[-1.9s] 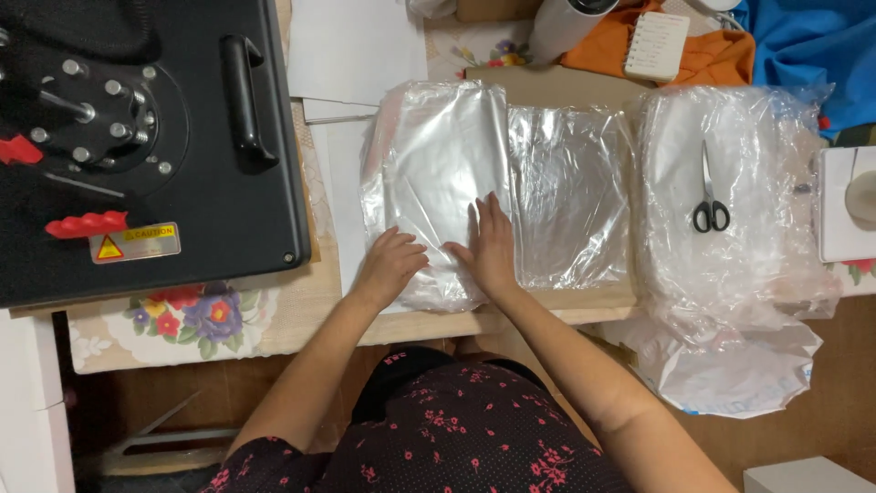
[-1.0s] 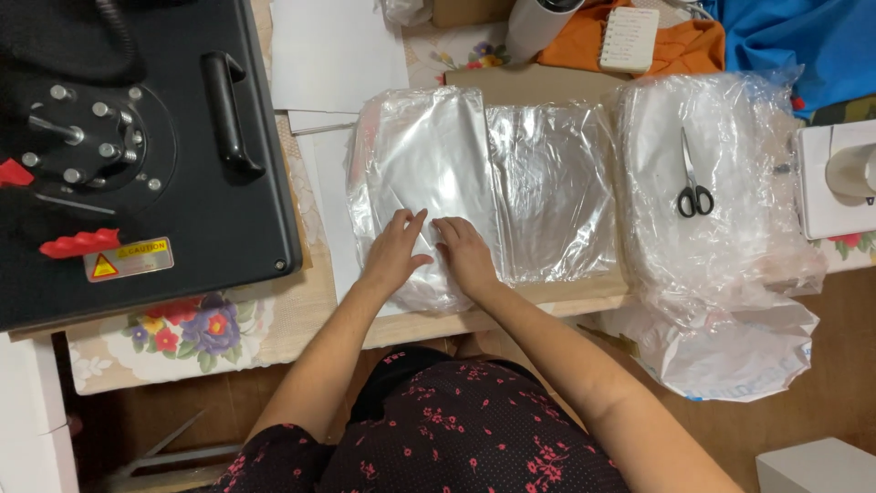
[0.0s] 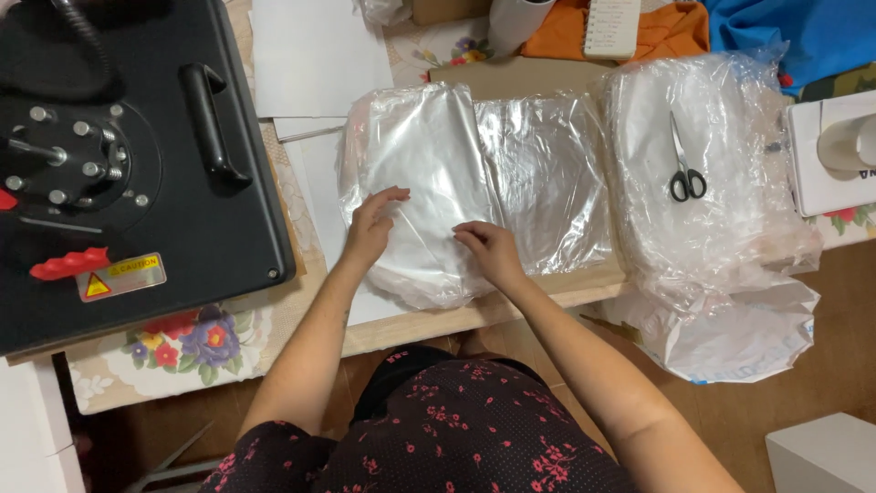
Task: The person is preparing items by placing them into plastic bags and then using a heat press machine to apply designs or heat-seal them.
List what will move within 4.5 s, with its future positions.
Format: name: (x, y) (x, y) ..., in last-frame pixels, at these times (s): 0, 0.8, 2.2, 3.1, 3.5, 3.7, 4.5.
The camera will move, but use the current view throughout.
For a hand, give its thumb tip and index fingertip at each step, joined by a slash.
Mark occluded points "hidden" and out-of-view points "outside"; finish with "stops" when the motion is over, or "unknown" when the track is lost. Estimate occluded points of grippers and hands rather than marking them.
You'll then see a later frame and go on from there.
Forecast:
clear plastic bag: (427, 189) (552, 165) (546, 174) (542, 187) (542, 187) (542, 187) hidden
clear plastic bag: hidden (424, 187) (424, 187) (424, 187) (424, 187) (421, 195) (540, 155)
left hand: (385, 218)/(408, 195) (597, 151)/(586, 160) (420, 225)/(370, 188) (404, 239)/(393, 205) (412, 270)/(413, 248) (424, 246)/(418, 245) (513, 249)/(513, 209)
right hand: (456, 232)/(454, 228) (572, 234)/(621, 208) (493, 208)/(485, 185) (411, 275)/(404, 227) (416, 282)/(412, 232) (417, 280)/(423, 246) (603, 225)/(585, 224)

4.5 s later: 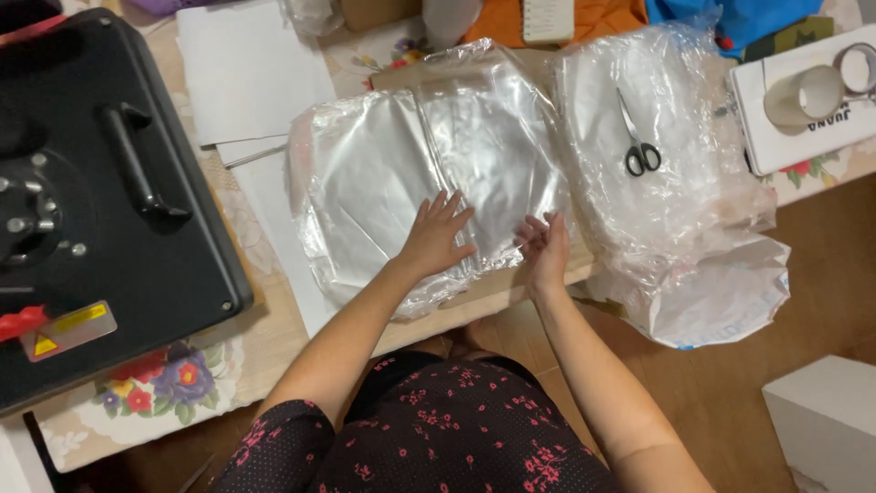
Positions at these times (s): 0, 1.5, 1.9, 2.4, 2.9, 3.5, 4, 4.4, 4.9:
clear plastic bag: (490, 153) (501, 158) (499, 170) (474, 164) (492, 177) (498, 172) stops
left hand: (476, 250)/(472, 210) (544, 240)/(538, 205) (476, 201)/(476, 193) (422, 220)/(425, 210) (359, 233)/(363, 228) (528, 215)/(533, 214) (543, 198)/(536, 201) (548, 215)/(542, 195) (471, 250)/(465, 248)
right hand: (562, 216)/(546, 216) (536, 226)/(538, 206) (562, 217)/(567, 206) (513, 194)/(501, 189) (529, 197)/(536, 201) (549, 183)/(554, 176) (548, 224)/(551, 188) (538, 214)/(534, 207) (556, 210)/(546, 203)

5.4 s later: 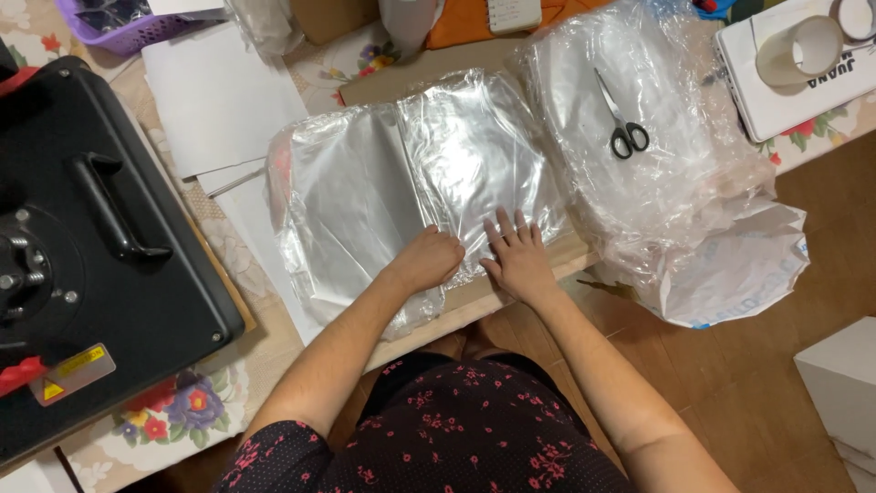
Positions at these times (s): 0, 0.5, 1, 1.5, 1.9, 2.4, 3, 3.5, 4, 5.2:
clear plastic bag: hidden hidden hidden hidden (366, 210) (366, 210) (370, 211) (372, 212) (369, 209) (483, 170)
stack of clear plastic bags: (356, 219) (363, 222) (354, 232) (336, 220) (365, 214) stops
left hand: (458, 262)/(450, 262) (463, 276)/(455, 272) (421, 214)/(420, 221) (383, 203)/(380, 207) (422, 219)/(434, 183) (380, 274)/(381, 250) (374, 263)/(373, 257) (375, 280)/(379, 259) (393, 227)/(387, 228) (532, 281)/(534, 254)
right hand: (479, 259)/(485, 222) (489, 263)/(504, 271) (456, 228)/(454, 196) (456, 231)/(454, 198) (455, 230)/(453, 198) (389, 259)/(385, 233) (380, 277)/(379, 252) (386, 260)/(393, 257) (400, 240)/(401, 223) (532, 198)/(533, 194)

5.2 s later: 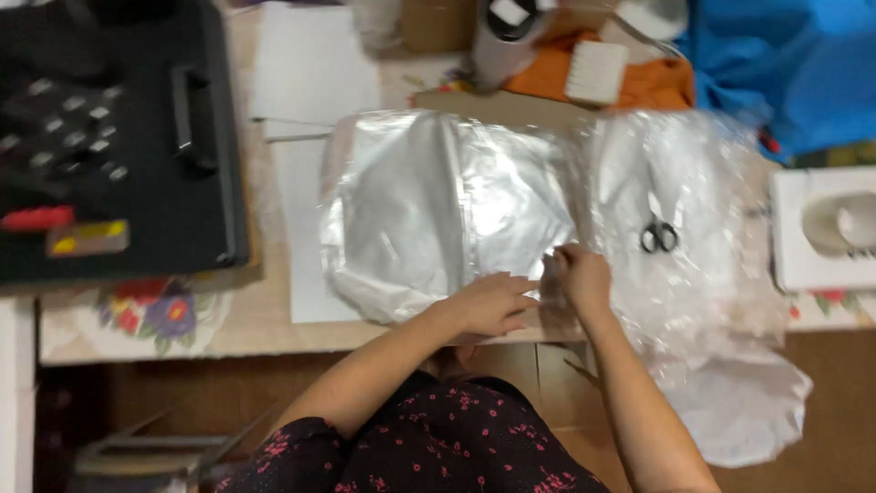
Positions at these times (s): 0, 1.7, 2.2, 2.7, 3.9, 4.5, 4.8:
black heat press top with lever: (85, 140) outside (24, 126) (37, 139) outside outside outside
brown teflon sheet: hidden hidden hidden hidden outside (108, 167) (72, 176)
left hand: (524, 327)/(535, 303) outside outside outside outside (21, 154)/(20, 159) outside
right hand: (552, 254)/(554, 252) outside unknown

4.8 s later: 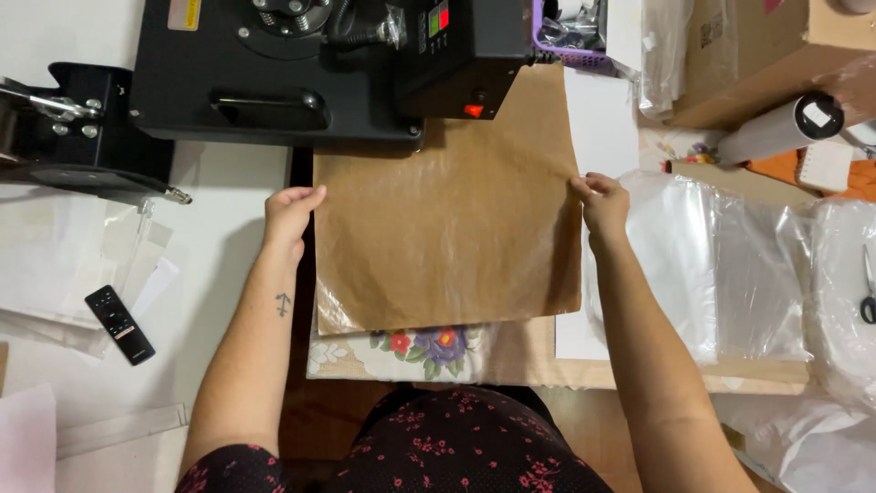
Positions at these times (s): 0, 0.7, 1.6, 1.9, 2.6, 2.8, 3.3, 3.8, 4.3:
brown teflon sheet: (446, 208) (471, 423) (428, 349) stops
white paper sheet: hidden (445, 193) (445, 193) (394, 207) outside outside (137, 472) stops
white paper sheet: (578, 336) (578, 336) (578, 336) (578, 336) (578, 336) (578, 336) (578, 336) (578, 336) (598, 276)
left hand: (325, 185)/(314, 189) (256, 433)/(246, 441) (288, 257)/(299, 262) (301, 233)/(315, 243) outside outside (311, 420)/(297, 433) (592, 361)/(595, 314) (579, 315)/(537, 301)
right hand: (571, 178)/(577, 181) (659, 377)/(653, 376) (567, 115)/(535, 146) (516, 127)/(481, 159) (428, 188)/(414, 208) (406, 221)/(400, 238) (544, 350)/(548, 350) (600, 358)/(607, 327) (612, 362)/(614, 333)

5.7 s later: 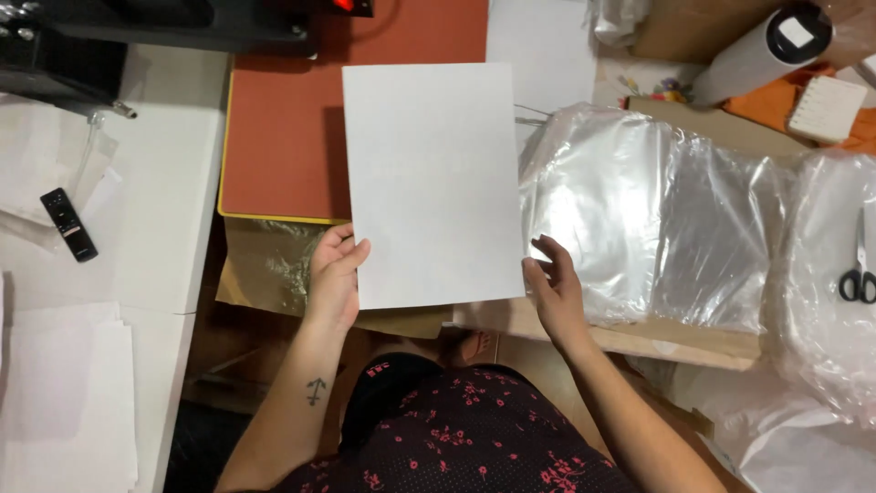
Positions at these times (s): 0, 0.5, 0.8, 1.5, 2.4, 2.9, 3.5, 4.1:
brown teflon sheet: (281, 271) (281, 271) (281, 271) (340, 272) (319, 267) (338, 206) (361, 181) (349, 115)
white paper sheet: (434, 185) (339, 134) (325, 94) (313, 85) (313, 85) (313, 85) (313, 85) hidden
left hand: (365, 241)/(360, 225) (293, 171)/(291, 160) (275, 132)/(276, 125) (233, 313)/(239, 291) (190, 263)/(194, 259) (179, 223)/(181, 217) (272, 283)/(276, 276) (210, 167)/(213, 172)
right hand: (527, 261)/(541, 239) (423, 189)/(432, 173) (405, 155)/(415, 138) (429, 332)/(430, 326) (427, 315)/(422, 308) (484, 138)/(490, 144) (476, 73)/(479, 78) outside/(510, 4)

